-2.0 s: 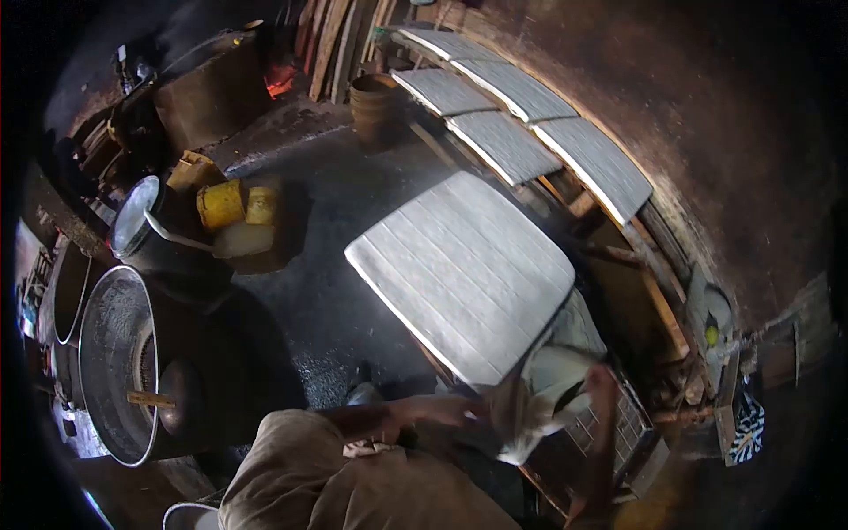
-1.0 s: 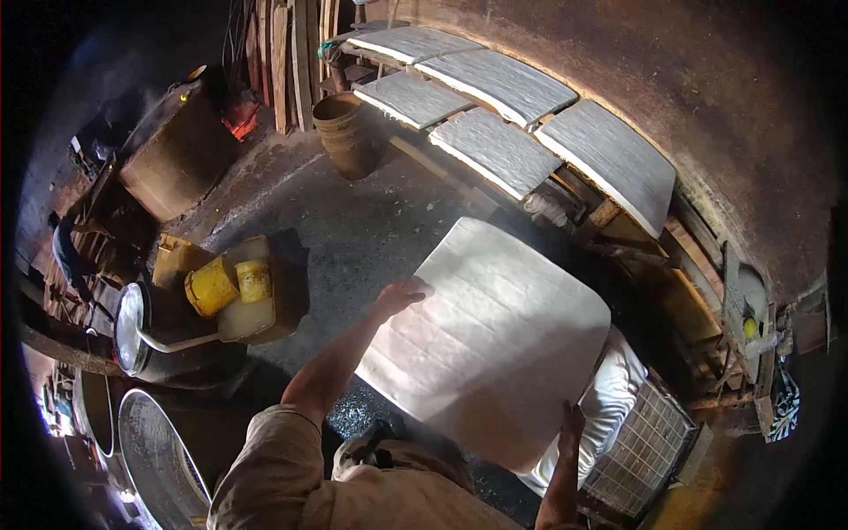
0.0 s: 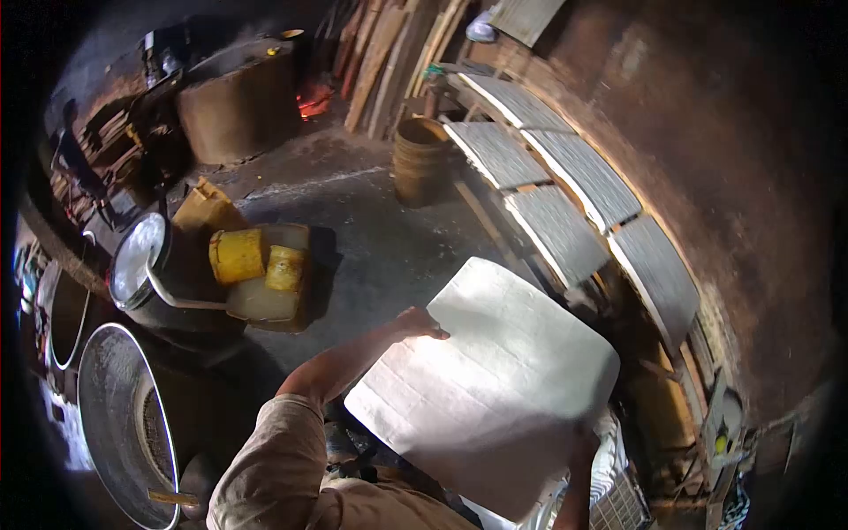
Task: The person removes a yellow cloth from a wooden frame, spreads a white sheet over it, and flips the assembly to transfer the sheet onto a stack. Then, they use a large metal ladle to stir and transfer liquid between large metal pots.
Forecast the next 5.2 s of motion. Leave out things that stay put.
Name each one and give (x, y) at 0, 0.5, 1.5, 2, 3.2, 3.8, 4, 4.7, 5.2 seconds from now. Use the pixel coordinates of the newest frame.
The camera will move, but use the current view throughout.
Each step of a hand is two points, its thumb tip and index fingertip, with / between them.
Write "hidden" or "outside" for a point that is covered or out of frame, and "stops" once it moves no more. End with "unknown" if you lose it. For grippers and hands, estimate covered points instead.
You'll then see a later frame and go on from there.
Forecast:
white square tofu slab on a board: (488, 382) (286, 281) (168, 269) (146, 265) (143, 264) (136, 265) (139, 266) (131, 258) (122, 268)
left hand: (446, 338)/(438, 324) (245, 253)/(230, 268) (128, 308)/(133, 326) (118, 305)/(123, 319) (120, 313)/(124, 318) (119, 314)/(123, 336) (125, 321)/(129, 340) (156, 325)/(154, 332) (162, 337)/(162, 340)
right hand: (578, 421)/(580, 418) (418, 279)/(425, 282) (190, 196)/(194, 198) (156, 200)/(161, 202) (177, 196)/(177, 195) (98, 225)/(91, 211) (64, 243)/(53, 225) (83, 244)/(70, 225) (96, 272)/(82, 248)

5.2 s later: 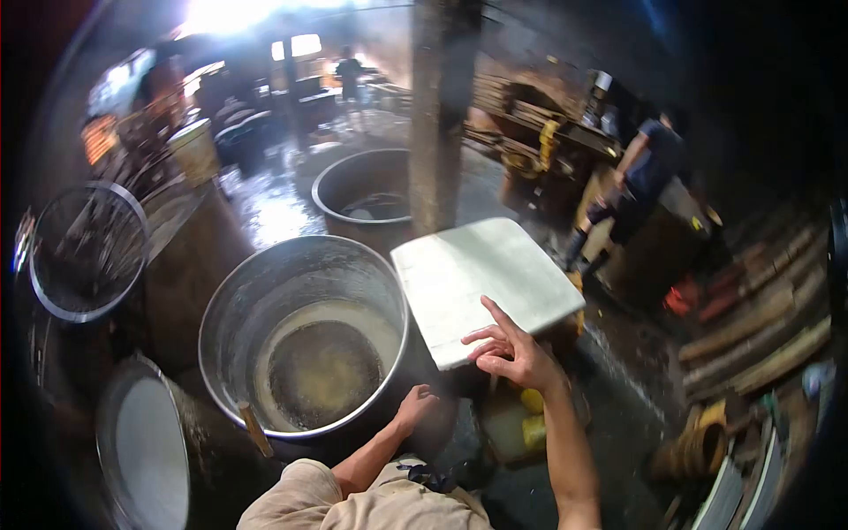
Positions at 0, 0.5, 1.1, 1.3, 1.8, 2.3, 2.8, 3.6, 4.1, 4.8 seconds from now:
large metal ladle with wooden handle: (257, 435) (257, 435) (257, 435) (257, 435) (257, 435) (257, 435) (257, 435) (64, 389) hidden (93, 459)
left hand: (435, 396)/(429, 386) (463, 497)/(466, 496) outside unknown
right hand: (484, 360)/(491, 295) outside/(605, 525) unknown

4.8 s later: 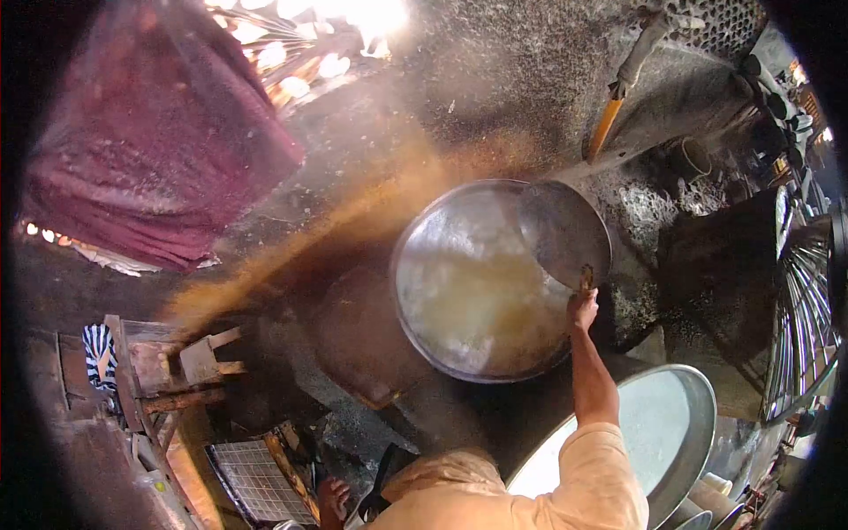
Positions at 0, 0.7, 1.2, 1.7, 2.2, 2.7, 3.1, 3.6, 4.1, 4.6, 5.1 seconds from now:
large metal ladle with wooden handle: (566, 238) (475, 287) (531, 330) (598, 470) (581, 488) (590, 462) (588, 384) (565, 256) (476, 289) (497, 298) (599, 442)
left hand: (328, 477)/(334, 473) (337, 482)/(346, 484) (340, 406)/(343, 407) (357, 368)/(359, 366) (413, 393)/(411, 386) (416, 413)/(415, 407) (395, 386)/(395, 382) (324, 378)/(328, 378) (305, 418)/(311, 422) (335, 384)/(342, 385) (379, 379)/(381, 376)
right hand: (589, 283)/(584, 292) (467, 340)/(470, 342) (512, 408)/(516, 409) (543, 509)/(543, 512) (534, 507)/(534, 509) (540, 474)/(539, 478) (525, 449)/(524, 454) (567, 320)/(582, 315) (459, 339)/(461, 341) (483, 374)/(488, 372) (558, 508)/(560, 508)

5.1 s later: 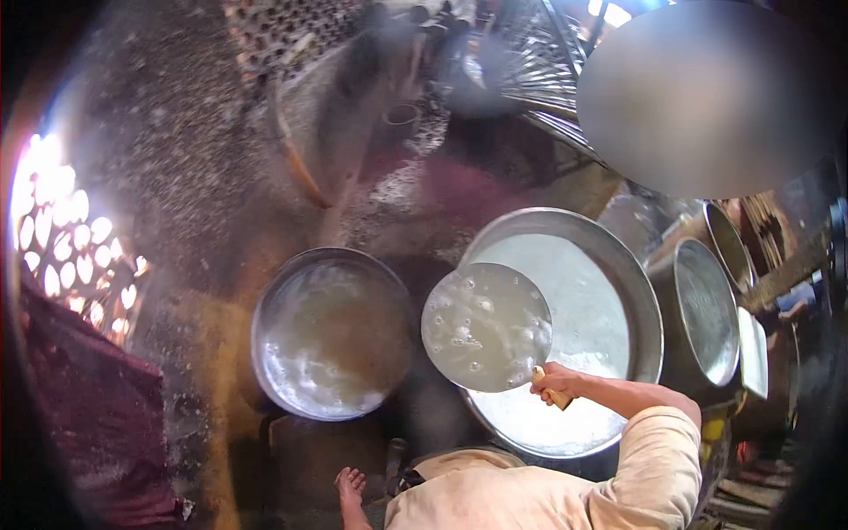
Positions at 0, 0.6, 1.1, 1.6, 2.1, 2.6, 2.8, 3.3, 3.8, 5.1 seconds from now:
large metal ladle with wooden handle: (486, 327) (560, 359) (531, 342) (359, 289) (353, 327) (309, 352) (316, 344) (476, 342) (562, 359) (343, 279)
left hand: (345, 466)/(347, 464) (363, 466)/(362, 465) (366, 453)/(366, 451) (334, 488)/(336, 486) outside (331, 525)/(337, 522) (329, 503)/(336, 502) (341, 473)/(343, 471) (365, 470)/(365, 468) (323, 513)/(326, 512)
right hand: (532, 388)/(535, 386) (545, 408)/(548, 406) (505, 390)/(508, 393) (398, 348)/(397, 343) (375, 361)/(379, 358) (342, 393)/(345, 391) (363, 387)/(366, 383) (526, 402)/(526, 396) (562, 412)/(566, 410) (384, 305)/(390, 296)

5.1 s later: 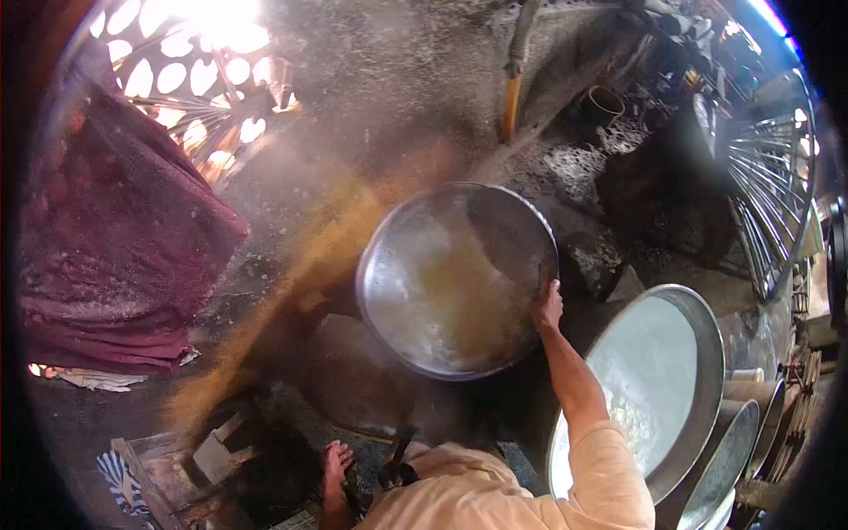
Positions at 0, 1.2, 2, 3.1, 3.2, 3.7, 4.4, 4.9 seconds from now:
large metal ladle with wooden handle: (511, 241) (503, 326) (623, 436) (570, 311) (528, 270) (476, 290) (456, 296) (611, 387)
left hand: (335, 440)/(337, 438) (356, 423)/(363, 420) (406, 428)/(404, 423) (366, 434)/(371, 431) (356, 435)/(360, 433) (321, 458)/(324, 457) (340, 434)/(343, 431) (431, 383)/(433, 379)
right hand: (537, 293)/(545, 288) (529, 405)/(533, 396) (591, 483)/(594, 484) (542, 390)/(542, 390) (534, 345)/(535, 341) (487, 327)/(489, 330) (477, 366)/(478, 359) (603, 458)/(606, 453)

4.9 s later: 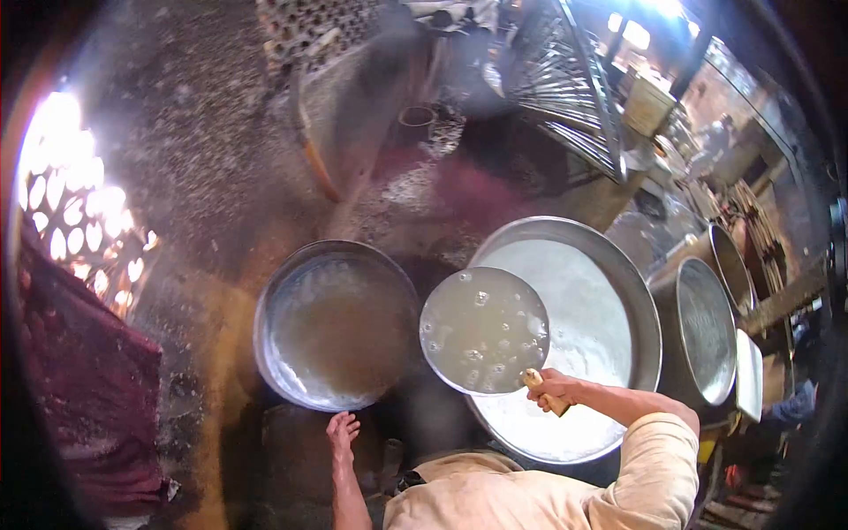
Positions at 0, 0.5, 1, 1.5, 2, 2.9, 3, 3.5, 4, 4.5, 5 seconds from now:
large metal ladle with wooden handle: (485, 331) (560, 363) (562, 371) (629, 346) (527, 285) (538, 381) (549, 391) (618, 401) (614, 347) (556, 377) (515, 384)
left hand: (345, 413)/(346, 410) (444, 352)/(436, 347) (454, 352)/(444, 358) (453, 353)/(444, 357) (458, 352)/(450, 359) (459, 352)/(450, 358) (457, 352)/(448, 356) (458, 368)/(448, 369) (461, 379)/(444, 376) (458, 370)/(448, 366) (451, 351)/(441, 349)
right hand: (527, 392)/(529, 387) (557, 416)/(560, 416) (544, 417)/(547, 414) (637, 392)/(644, 386) (566, 313)/(569, 293) (566, 393)/(567, 384) (575, 402)/(576, 394) (658, 412)/(655, 400) (640, 369)/(641, 359) (582, 402)/(583, 394) (549, 424)/(555, 405)

